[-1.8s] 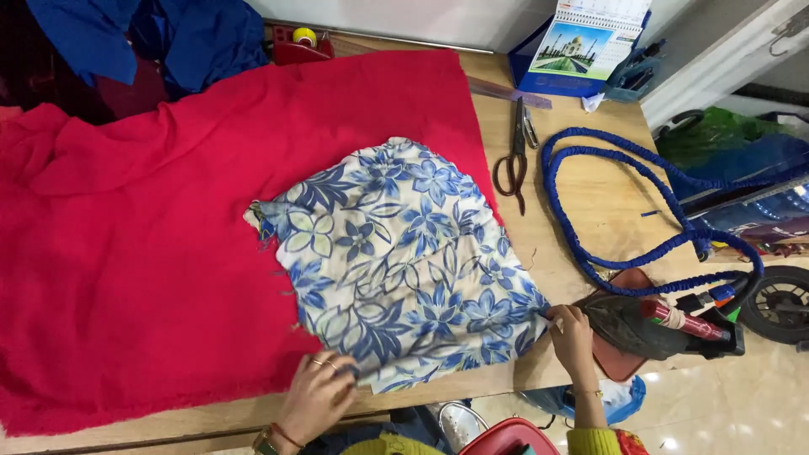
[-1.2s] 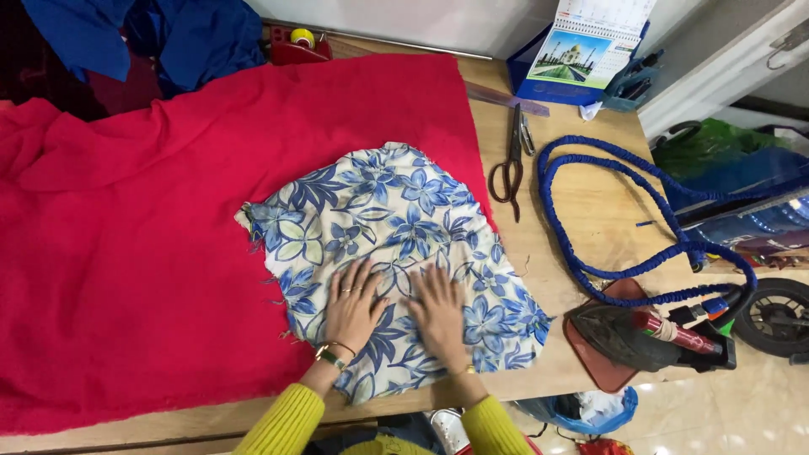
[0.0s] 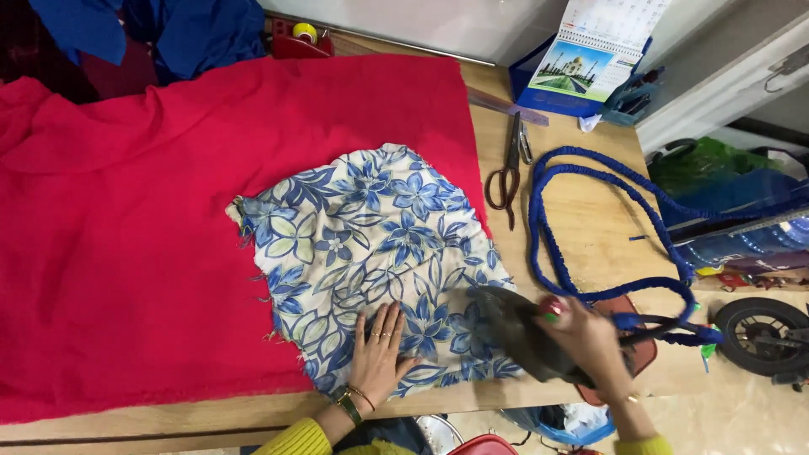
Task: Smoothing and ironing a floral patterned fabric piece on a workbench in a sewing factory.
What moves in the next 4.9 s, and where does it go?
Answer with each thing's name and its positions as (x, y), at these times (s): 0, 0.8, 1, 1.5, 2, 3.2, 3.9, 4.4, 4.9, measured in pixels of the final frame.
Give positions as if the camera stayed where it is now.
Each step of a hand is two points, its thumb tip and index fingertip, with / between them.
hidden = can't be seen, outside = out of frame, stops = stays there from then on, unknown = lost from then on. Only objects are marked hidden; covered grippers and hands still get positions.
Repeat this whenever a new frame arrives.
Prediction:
black steam iron with red handle and blue hose: (537, 334) (450, 306) (449, 303) (455, 301) (461, 303) (479, 339) (478, 315) (372, 318) (354, 320)
left hand: (423, 358)/(404, 312) (394, 340)/(371, 312) (386, 348)/(342, 293) (378, 358)/(330, 290) (408, 262)/(418, 249) (408, 282)/(409, 264) (405, 402)/(409, 381) (385, 398)/(386, 386) (382, 410)/(389, 385)
right hand: (540, 323)/(555, 302) (433, 310)/(461, 290) (434, 309)/(459, 285) (443, 314)/(464, 284) (449, 316)/(462, 285) (465, 353)/(478, 324) (472, 310)/(495, 288) (357, 336)/(378, 298) (340, 329)/(366, 299)

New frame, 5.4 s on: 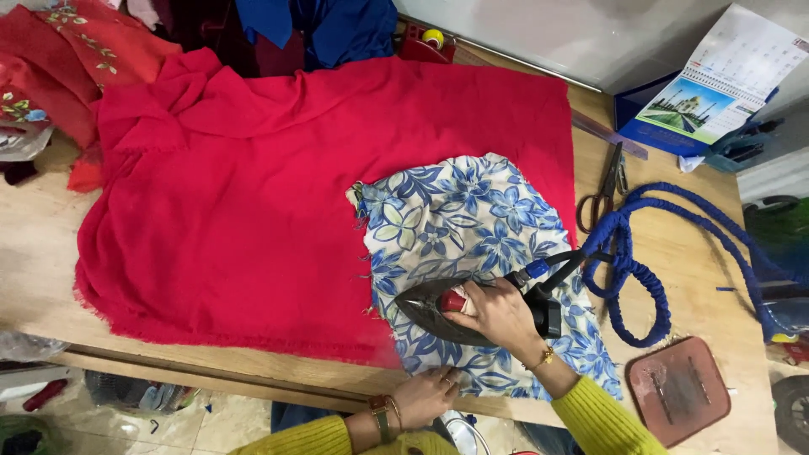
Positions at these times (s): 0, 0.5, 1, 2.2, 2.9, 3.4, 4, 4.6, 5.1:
black steam iron with red handle and blue hose: (464, 311) (463, 303) (465, 271) (473, 251) (476, 246) (485, 248) (493, 251) (478, 249) (474, 241)
left hand: (440, 398)/(460, 383) (444, 435)/(464, 382) (441, 436)/(459, 388) (362, 195)/(355, 191) (421, 347)/(429, 302) (411, 393)/(429, 376) (450, 410)/(475, 376) (456, 371)/(474, 334) (455, 370)/(472, 334)
right hand: (445, 315)/(471, 296) (445, 298)/(471, 275) (447, 257)/(474, 239) (450, 243)/(474, 222) (457, 240)/(483, 231) (462, 239)/(483, 224) (468, 241)/(491, 231) (457, 242)/(477, 221) (456, 231)/(482, 214)

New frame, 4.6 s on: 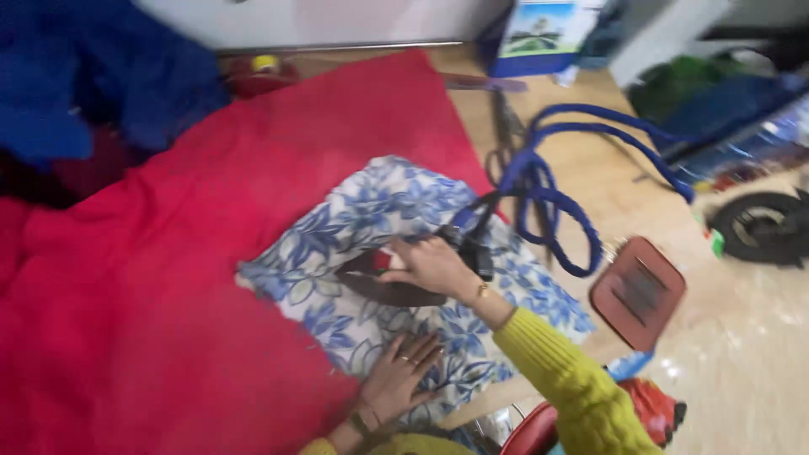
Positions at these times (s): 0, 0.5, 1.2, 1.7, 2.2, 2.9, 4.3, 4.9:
black steam iron with red handle and blue hose: (404, 274) (393, 267) (402, 220) (407, 209) (414, 190) (460, 261) (477, 242) (486, 209)
left hand: (440, 394)/(442, 348) (438, 397)/(440, 350) (436, 399)/(439, 349) (435, 398)/(438, 349) (433, 396)/(437, 350) (443, 396)/(447, 355) (461, 378)/(473, 343) (460, 379)/(473, 343)
right hand: (380, 279)/(392, 246) (375, 266)/(394, 236) (385, 207)/(405, 176) (389, 195)/(408, 161) (396, 174)/(415, 152) (446, 252)/(467, 225) (468, 214)/(495, 224) (481, 169)/(505, 191)

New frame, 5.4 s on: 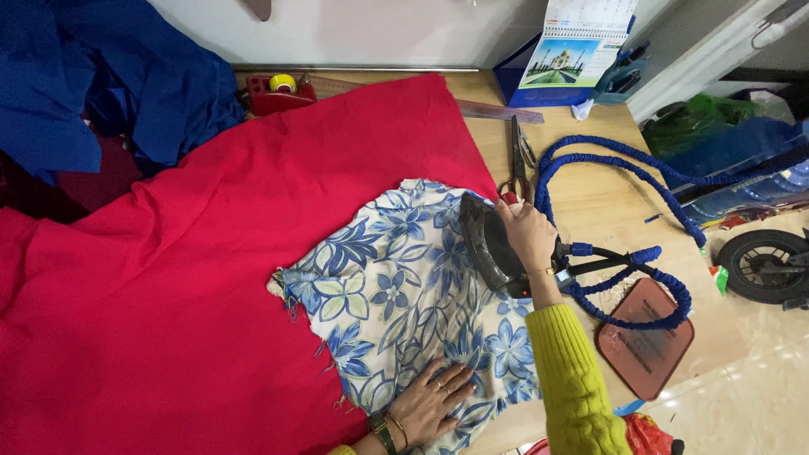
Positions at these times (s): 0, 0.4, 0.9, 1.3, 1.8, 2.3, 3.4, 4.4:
blue and white floral fabric piece: (417, 303) (417, 303) (417, 303) (417, 303) (417, 303) (417, 303) (562, 185) (529, 163)
black steam iron with red handle and blue hose: (501, 243) (502, 243) (504, 243) (509, 251) (558, 326) (656, 357) (640, 367) (640, 367)
large red cloth: (227, 282) (227, 282) (227, 282) (227, 282) (227, 282) (227, 282) (227, 282) (265, 298)
left hand: (460, 423)/(475, 384) (462, 425)/(476, 384) (461, 423)/(476, 385) (465, 426)/(476, 388) (471, 434)/(481, 391) (465, 424)/(484, 406) (352, 401)/(334, 365) outside/(144, 442)
right hand: (497, 199)/(514, 227) (495, 200)/(517, 222) (494, 201)/(516, 224) (488, 222)/(513, 220) (544, 312)/(552, 279) (655, 346)/(660, 334) (688, 163)/(726, 136) (511, 351)/(523, 319)

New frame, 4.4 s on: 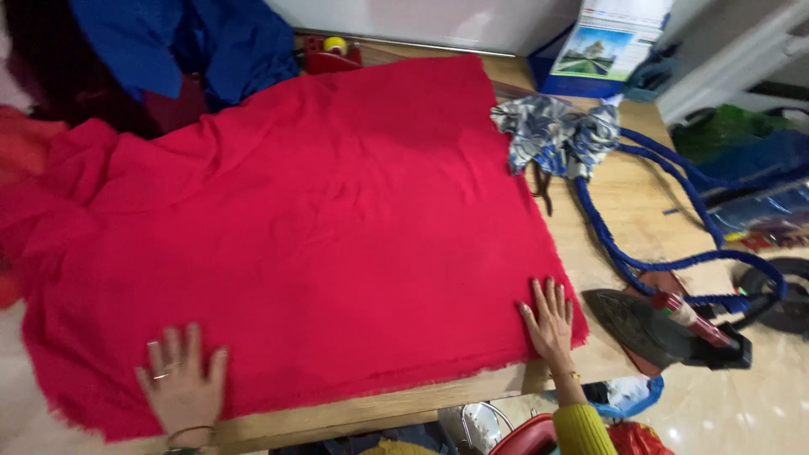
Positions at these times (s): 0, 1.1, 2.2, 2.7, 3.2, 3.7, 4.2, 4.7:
large red cloth: (297, 240) (328, 248) (349, 239) (347, 245) (334, 254) (342, 250) (354, 233) (334, 244)
left hand: (221, 351)/(192, 326) (130, 421)/(74, 417) (221, 355)/(214, 338) (270, 380)/(247, 345) (145, 416)/(78, 419) (132, 365)/(135, 367) (299, 383)/(275, 344) (82, 389)/(69, 388)
right hand: (521, 306)/(535, 278) (517, 298)/(536, 271) (295, 278)/(297, 277) (290, 283)/(290, 283) (245, 405)/(245, 398) (249, 394)/(249, 393) (307, 264)/(310, 261) (249, 386)/(253, 375)

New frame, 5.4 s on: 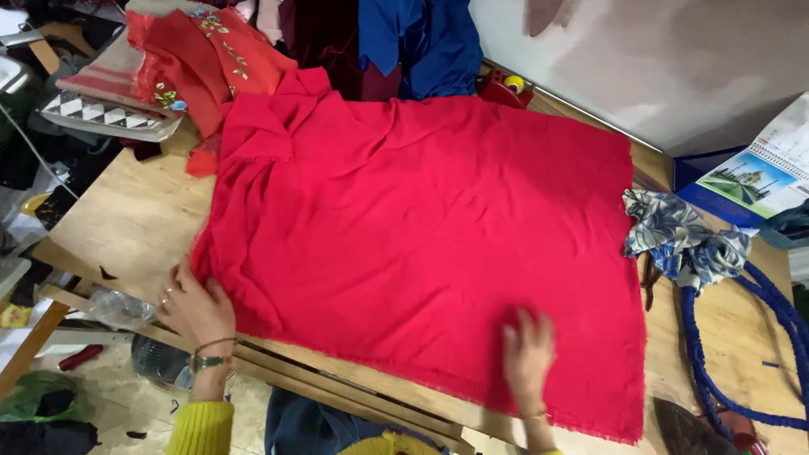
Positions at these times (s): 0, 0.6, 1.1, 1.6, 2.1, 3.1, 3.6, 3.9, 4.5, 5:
blue and white floral fabric piece: (684, 240) (684, 240) (684, 240) (684, 240) (684, 240) (767, 267) (631, 396) (625, 384) (601, 299) (486, 337)
left hand: (210, 284)/(185, 258) (343, 284)/(327, 252) (321, 280)/(292, 252) (363, 279)/(342, 248) (364, 276)/(339, 247) (427, 278)/(419, 246) (649, 375)/(673, 326) (601, 374)/(608, 364) (477, 318)/(476, 298) (482, 337)/(481, 344)
right hand: (509, 329)/(522, 310) (560, 343)/(583, 328) (584, 350)/(606, 336) (611, 359)/(630, 344) (627, 311)/(646, 295) outside (673, 374)/(666, 376) (713, 343)/(698, 336) outside (544, 364)/(524, 304)

